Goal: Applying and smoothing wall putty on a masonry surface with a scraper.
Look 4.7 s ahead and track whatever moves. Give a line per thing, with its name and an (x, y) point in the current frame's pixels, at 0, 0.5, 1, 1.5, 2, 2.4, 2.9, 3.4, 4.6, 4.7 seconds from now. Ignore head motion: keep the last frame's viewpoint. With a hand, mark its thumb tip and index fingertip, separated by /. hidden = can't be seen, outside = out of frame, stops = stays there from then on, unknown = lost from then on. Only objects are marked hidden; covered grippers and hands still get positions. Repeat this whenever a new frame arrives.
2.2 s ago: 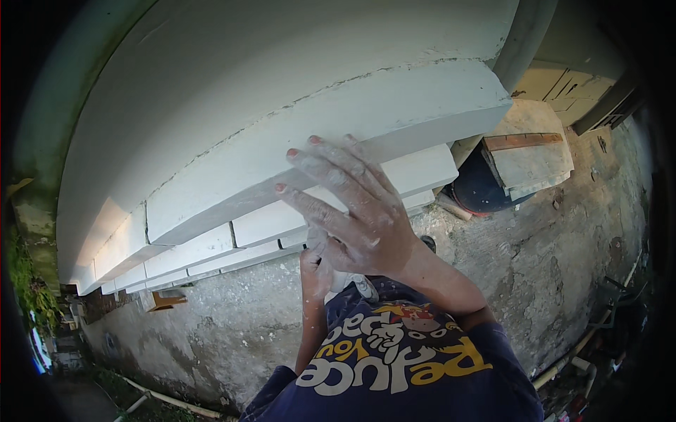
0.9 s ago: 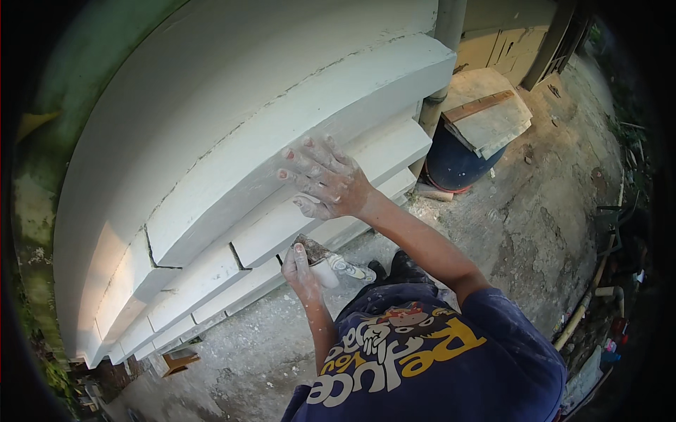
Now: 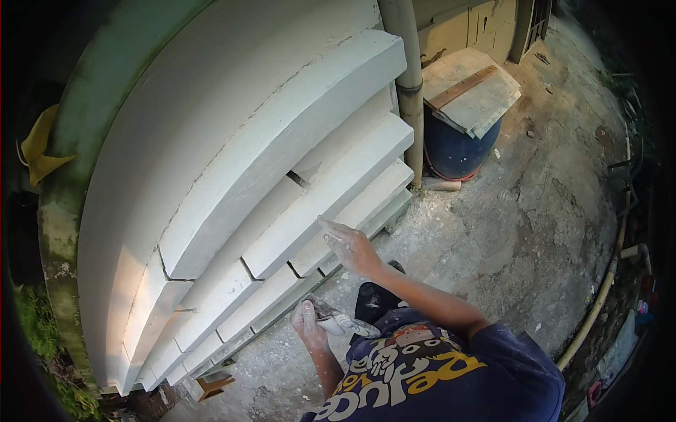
metal putty scraper: (340, 319) (301, 294) (280, 281) (278, 284) (279, 290) (287, 281) (288, 288) (292, 291) (300, 279) (299, 279)
folded gray sandpaper: (331, 326) (291, 301) (269, 289) (270, 290) hidden hidden hidden hidden hidden hidden
left hand: (303, 299)/(311, 299) (273, 271)/(282, 276) (259, 260)/(268, 267) (267, 264)/(269, 271) (269, 271)/(265, 281) (278, 262)/(274, 272) (276, 264)/(276, 276) (278, 267)/(282, 276) (281, 257)/(285, 269) (282, 257)/(286, 269)
right hand: (326, 236)/(321, 212) (374, 165)/(401, 160) (395, 137)/(421, 130) (280, 270)/(269, 245) (415, 135)/(414, 115) (318, 232)/(304, 213) (369, 175)/(358, 157) (425, 134)/(423, 116) (414, 127)/(409, 120) (412, 129)/(410, 122)

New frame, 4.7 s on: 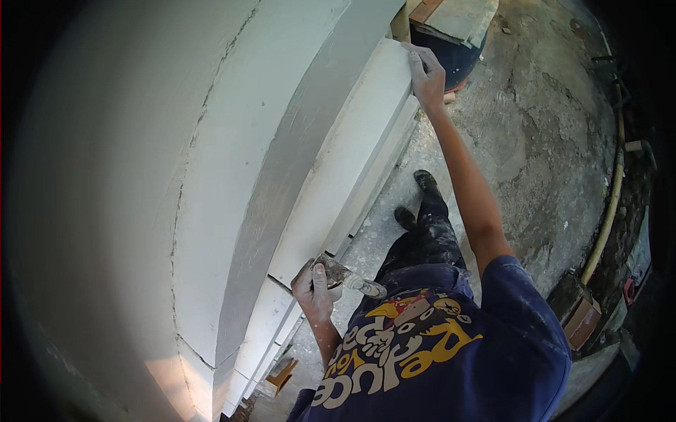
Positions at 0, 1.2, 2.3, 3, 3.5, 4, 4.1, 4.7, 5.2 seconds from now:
metal putty scraper: (348, 277) (400, 139) (430, 74) (421, 88) (415, 90) (428, 132) (420, 126) (436, 153) (428, 150)
folded gray sandpaper: hidden (381, 169) (394, 123) (387, 121) (384, 122) (386, 120) (387, 120) (385, 122) (404, 191)
left hand: (318, 262)/(327, 271) (365, 120)/(379, 138) (386, 80)/(390, 96) (382, 71)/(388, 89) (380, 72)/(384, 87) (383, 70)/(386, 87) (382, 70)/(385, 87) (382, 71)/(382, 88) (398, 147)/(406, 164)
right hand: (414, 53)/(406, 44) (414, 163)/(404, 124) (441, 78)/(428, 74) (424, 95)/(415, 84) (422, 99)/(412, 85) (428, 133)/(426, 126) (421, 128)/(419, 120) (434, 152)/(436, 152) (436, 164)/(418, 147)

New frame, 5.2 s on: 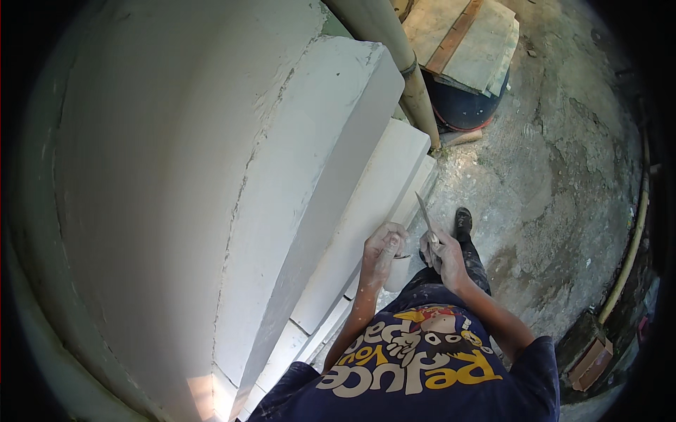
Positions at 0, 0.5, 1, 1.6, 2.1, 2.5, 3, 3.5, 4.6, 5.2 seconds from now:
metal putty scraper: (429, 226) (362, 308) (341, 326) (310, 341) (302, 343) (308, 297) (326, 269) (352, 245) (338, 245) (335, 245)
folded gray sandpaper: (398, 270) hidden hidden (369, 310) (439, 148) (407, 114) (409, 116) (401, 121) (395, 135) (418, 84)
left hand: (396, 231)/(404, 245) (357, 300)/(362, 305) (337, 315)/(344, 315) (300, 349)/(310, 322) (305, 340)/(306, 312) (308, 298)/(319, 284) (331, 260)/(326, 257) (353, 256)/(348, 244) (337, 257)/(332, 251) (335, 256)/(331, 251)
right hand: (433, 242)/(421, 220) (386, 298)/(363, 272) (361, 328)/(344, 307) (367, 324)/(352, 302) (425, 149)/(423, 121) (396, 121)/(412, 74) (404, 117)/(406, 88) (389, 124)/(406, 98) (390, 124)/(385, 111) (409, 75)/(406, 76)

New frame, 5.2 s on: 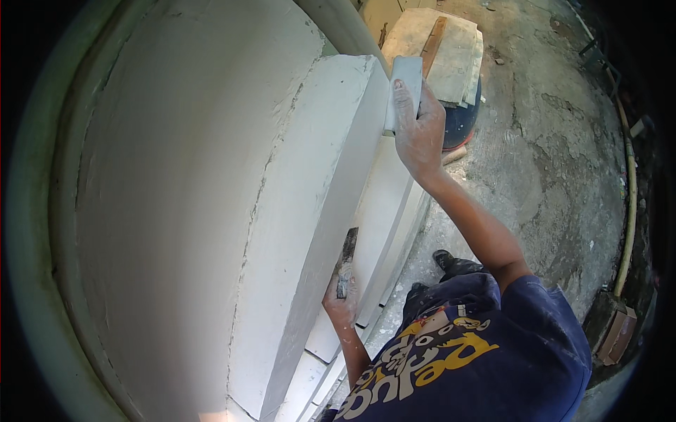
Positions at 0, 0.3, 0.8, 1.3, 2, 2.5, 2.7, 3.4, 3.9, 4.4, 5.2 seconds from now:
folded gray sandpaper: (405, 92) (399, 129) (400, 118) (403, 118) (402, 123) (404, 105) (404, 107) (407, 75) (381, 143) (380, 173) (371, 198)
right hand: (396, 84)/(394, 88) (393, 116)/(393, 106) (398, 111)/(395, 93) (397, 111)/(396, 97) (397, 115)/(395, 103) (399, 96)/(395, 92) (397, 99)/(390, 99) (397, 78)/(396, 59) (377, 154)/(381, 110) (379, 170)/(382, 129) (367, 190)/(371, 145)

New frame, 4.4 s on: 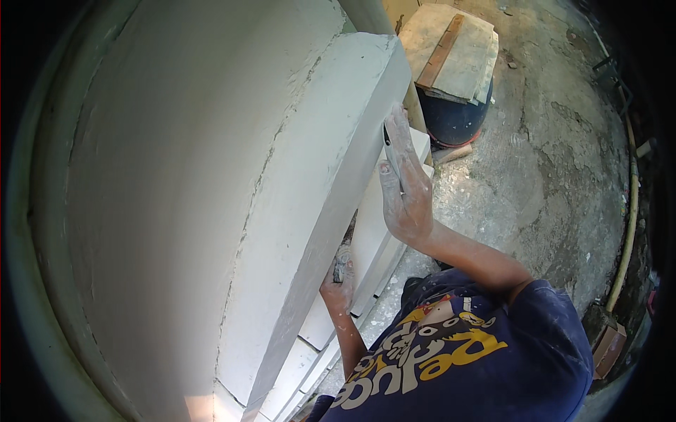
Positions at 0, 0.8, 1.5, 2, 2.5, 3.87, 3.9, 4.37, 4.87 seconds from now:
folded gray sandpaper: (391, 154) (379, 179) (409, 100) (374, 189) (379, 180) (394, 148) (391, 162) (374, 196) (379, 171)
right hand: (390, 150)/(396, 109) (376, 171)/(384, 124) (395, 110)/(407, 75) (369, 187)/(380, 140) (374, 184)/(381, 139) (384, 160)/(390, 130) (384, 168)/(387, 137) (365, 193)/(367, 177) (355, 193)/(357, 150)

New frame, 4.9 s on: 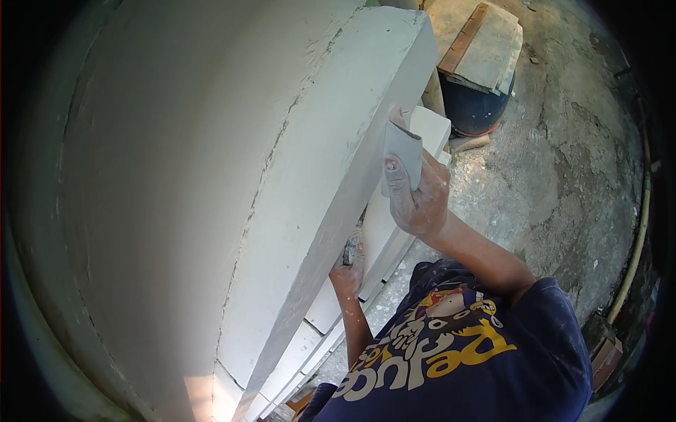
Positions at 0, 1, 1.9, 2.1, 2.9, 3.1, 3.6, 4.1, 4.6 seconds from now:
metal putty scraper: (353, 244) (349, 248) (353, 236) (352, 235) (353, 239) (355, 234) (357, 229) (366, 224) (373, 233)
folded gray sandpaper: (402, 154) (371, 206) (381, 151) (397, 124) (381, 162) (403, 111) (422, 84) (396, 148) (378, 198)
left hand: (358, 242)/(349, 237) (360, 241)/(350, 234) (355, 242)/(347, 235) (356, 241)/(348, 234) (358, 241)/(348, 234) (358, 241)/(348, 235) (360, 239)/(350, 233) (369, 234)/(359, 227) (378, 236)/(368, 229)
right hand: (375, 175)/(380, 130) (359, 206)/(369, 182) (357, 170)/(367, 139) (365, 144)/(377, 98) (366, 160)/(371, 129) (373, 131)/(379, 122) (385, 109)/(390, 92) (390, 154)/(396, 111) (383, 193)/(378, 154)

